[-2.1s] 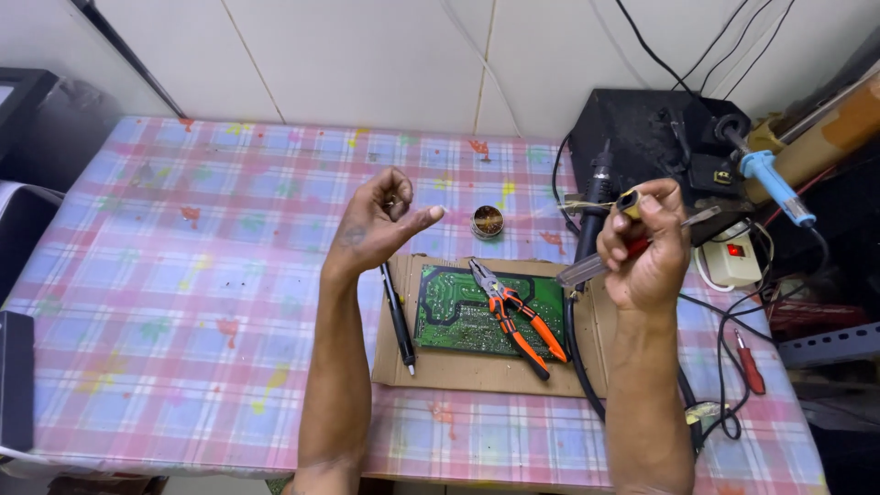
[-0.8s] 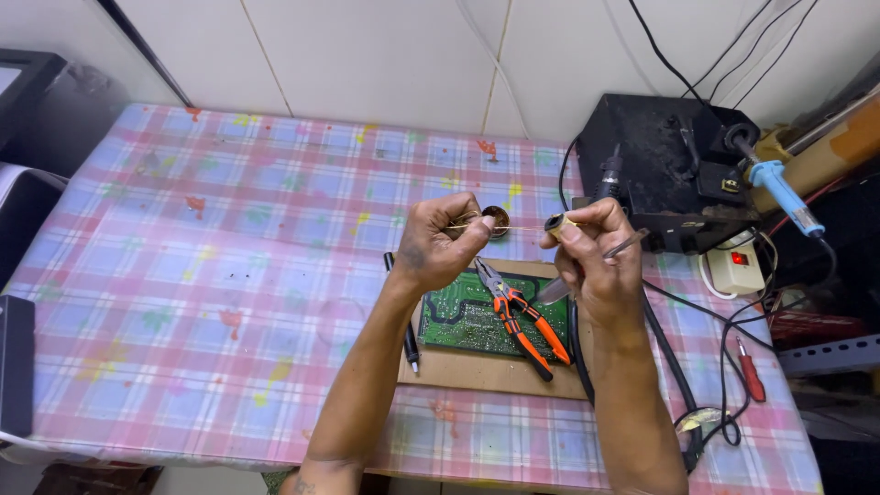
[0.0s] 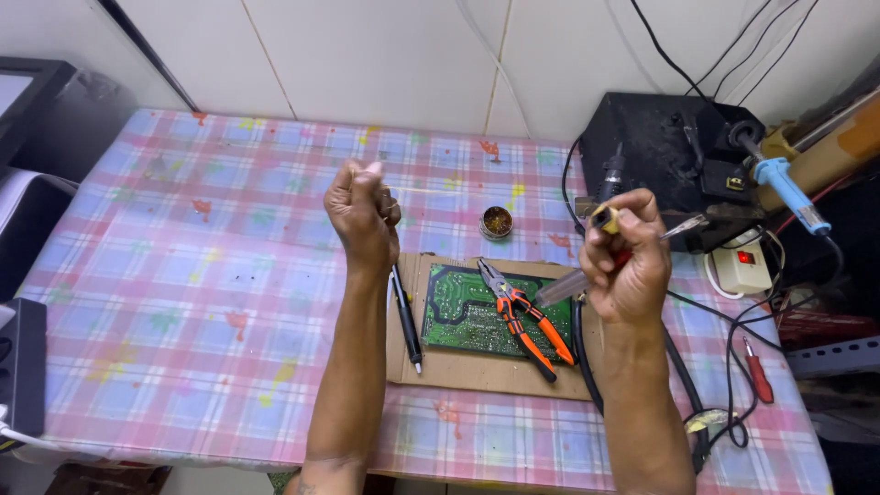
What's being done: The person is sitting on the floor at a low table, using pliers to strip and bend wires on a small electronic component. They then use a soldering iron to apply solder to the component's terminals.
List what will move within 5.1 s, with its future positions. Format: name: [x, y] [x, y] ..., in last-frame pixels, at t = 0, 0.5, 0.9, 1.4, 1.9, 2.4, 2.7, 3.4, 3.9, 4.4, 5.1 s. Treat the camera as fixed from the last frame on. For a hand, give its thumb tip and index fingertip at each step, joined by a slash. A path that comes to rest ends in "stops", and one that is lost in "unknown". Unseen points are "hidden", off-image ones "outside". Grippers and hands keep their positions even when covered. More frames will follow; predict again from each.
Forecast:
small yellow-taped transformer coil: [606, 217] [565, 225] [520, 247] [465, 290] [461, 299] [466, 300] [466, 300] [466, 300] [466, 300] [466, 300] hidden
screwdriver with clear handle and red collar: [619, 258] [592, 267] [557, 276] [521, 285] [492, 292] [487, 264] [487, 264] [487, 264] [487, 264] [487, 264] hidden
thin copper wire: [392, 188] [337, 186] [402, 194] [404, 197] [409, 202] [469, 226] [599, 206] [560, 271] [525, 212] [595, 238] [579, 265]
left hand: [363, 164]/[356, 196] [355, 162]/[340, 191] [437, 179]/[414, 203] [443, 180]/[424, 205] [433, 178]/[434, 204] [460, 180]/[463, 203] [444, 180]/[422, 199] [486, 213]/[465, 227] [491, 217]/[487, 217] [456, 186]/[463, 200] [569, 352]/[580, 234]
right hand: [631, 208]/[630, 200] [580, 224]/[572, 210] [521, 251]/[516, 231] [455, 301]/[463, 287] [473, 302]/[475, 274] [528, 248]/[508, 261] [730, 218]/[681, 214] [661, 245]/[647, 235] [562, 224]/[546, 235] [610, 225]/[603, 236] [617, 261]/[575, 280]

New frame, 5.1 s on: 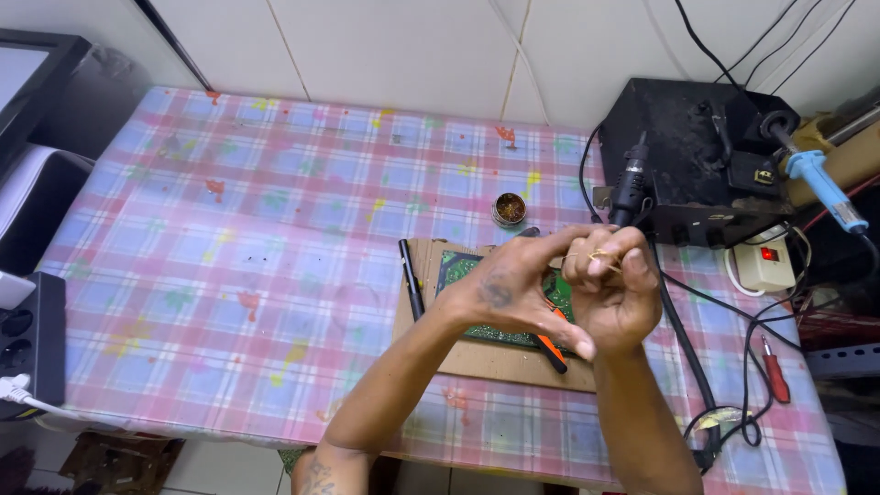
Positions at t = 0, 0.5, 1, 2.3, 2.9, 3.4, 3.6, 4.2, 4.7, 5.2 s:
thin copper wire: [600, 257] [543, 223] [488, 216] [529, 216] [511, 225] [522, 248] [496, 240] [422, 216] hidden hidden
left hand: [585, 346]/[601, 225] [513, 201]/[532, 233] [424, 173]/[447, 184] [500, 191]/[537, 196] [495, 185]/[506, 188] [539, 214]/[560, 158] [482, 187]/[506, 153] [355, 182]/[454, 175] [371, 187]/[437, 202] [495, 199]/[490, 212]
right hand: [640, 254]/[595, 272] [626, 245]/[630, 233] [505, 255]/[510, 233] [528, 222]/[531, 221] [537, 281]/[562, 199] [519, 284]/[534, 177] [519, 316]/[529, 190] [471, 306]/[469, 279] [481, 287]/[457, 245] [499, 269]/[489, 262]

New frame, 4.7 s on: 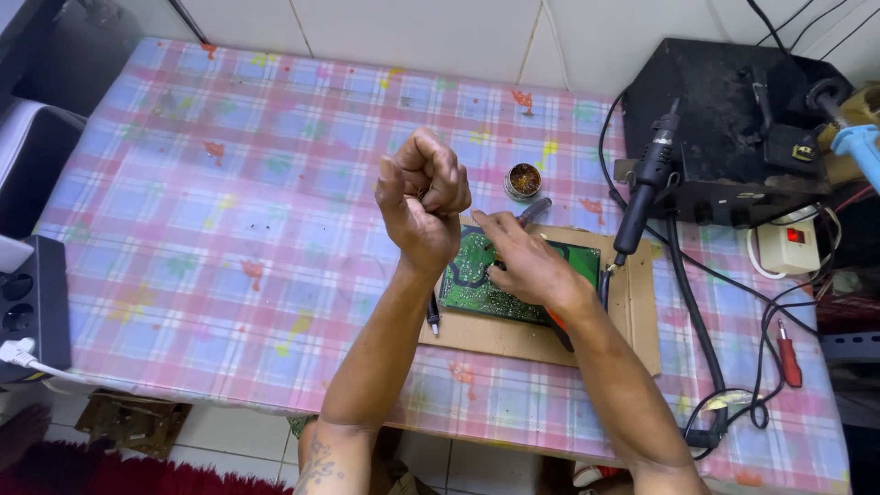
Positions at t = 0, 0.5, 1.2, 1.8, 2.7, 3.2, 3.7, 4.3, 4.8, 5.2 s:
small yellow-taped transformer coil: hidden hidden [586, 204] [575, 200] [540, 178] [522, 167] [519, 142] [536, 160] [550, 170] [552, 170]
screwdriver with clear handle and red collar: [521, 220] [525, 217] [520, 178] [505, 172] [588, 210] [703, 234] [614, 221] [571, 245] [572, 261] [581, 262]
left hand: [385, 155]/[456, 174] [519, 172]/[514, 186] [541, 208]/[547, 210] [568, 218]/[571, 195] [574, 230]/[573, 208] [509, 170]/[533, 155] [504, 144]/[530, 106] [522, 152]/[549, 121] [542, 170]/[577, 148] [545, 172]/[575, 156]
right hand: [495, 264]/[471, 219] [514, 244]/[502, 237] [598, 207]/[618, 163] [574, 216]/[605, 179] [601, 223]/[586, 195] [739, 229]/[742, 174] [621, 212]/[600, 183] [574, 221]/[557, 178] [567, 219]/[546, 199] [567, 223]/[546, 199]

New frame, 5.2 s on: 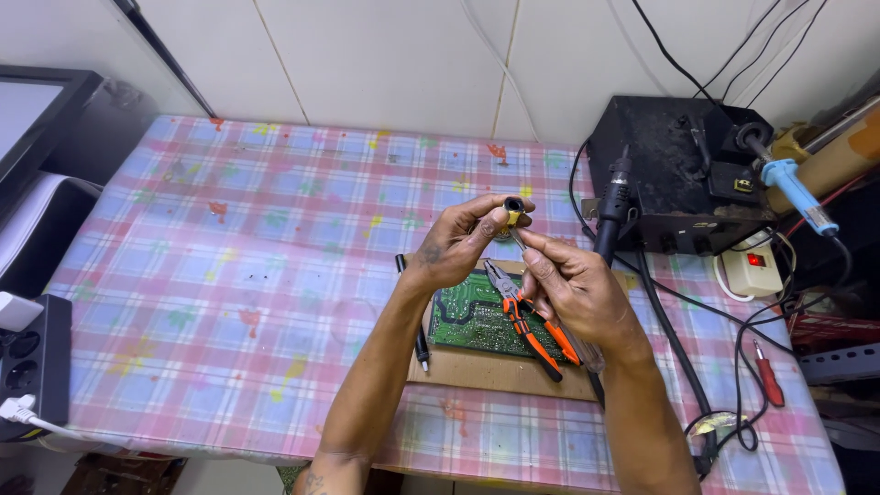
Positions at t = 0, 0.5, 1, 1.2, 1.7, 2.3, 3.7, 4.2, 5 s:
screwdriver with clear handle and red collar: [549, 290] [556, 288] [539, 275] [544, 276] [548, 286] [542, 281] [547, 281] [545, 276] [538, 285]
left hand: [506, 212]/[531, 197] [510, 209]/[534, 197] [504, 204]/[531, 192] [502, 203]/[530, 189] [504, 206]/[529, 191] [497, 205]/[523, 186] [501, 209]/[526, 195] [514, 218]/[514, 171] [498, 213]/[513, 180]
right hand: [531, 255]/[512, 236] [539, 250]/[518, 230] [525, 240]/[513, 220] [533, 237]/[516, 218] [532, 243]/[516, 223] [530, 239]/[513, 219] [533, 233]/[521, 205] [534, 234]/[524, 199] [521, 246]/[513, 208]

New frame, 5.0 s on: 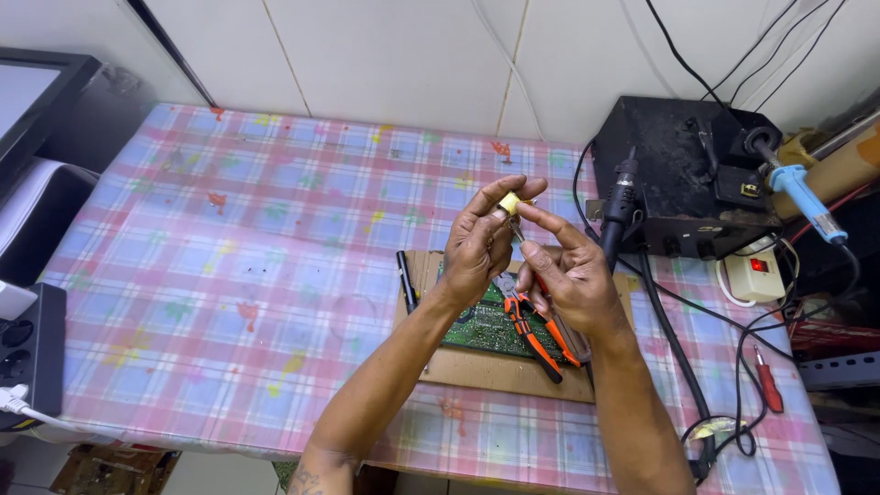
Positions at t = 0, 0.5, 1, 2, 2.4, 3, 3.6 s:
small yellow-taped transformer coil: [509, 203] [517, 206] [513, 209] [501, 212] [517, 225] [503, 208] [497, 213]
screwdriver with clear handle and red collar: [543, 286] [542, 284] [545, 285] [523, 288] [566, 276] [558, 275] [549, 286]
left hand: [504, 212]/[520, 178] [508, 216]/[526, 184] [504, 215]/[525, 184] [503, 220]/[508, 198] [514, 236]/[517, 192] [482, 201]/[510, 184] [481, 201]/[511, 208]
right hand: [527, 246]/[520, 208] [527, 243]/[519, 211] [530, 246]/[518, 217] [521, 246]/[517, 217] [569, 234]/[568, 201] [539, 246]/[526, 205] [525, 263]/[513, 223]

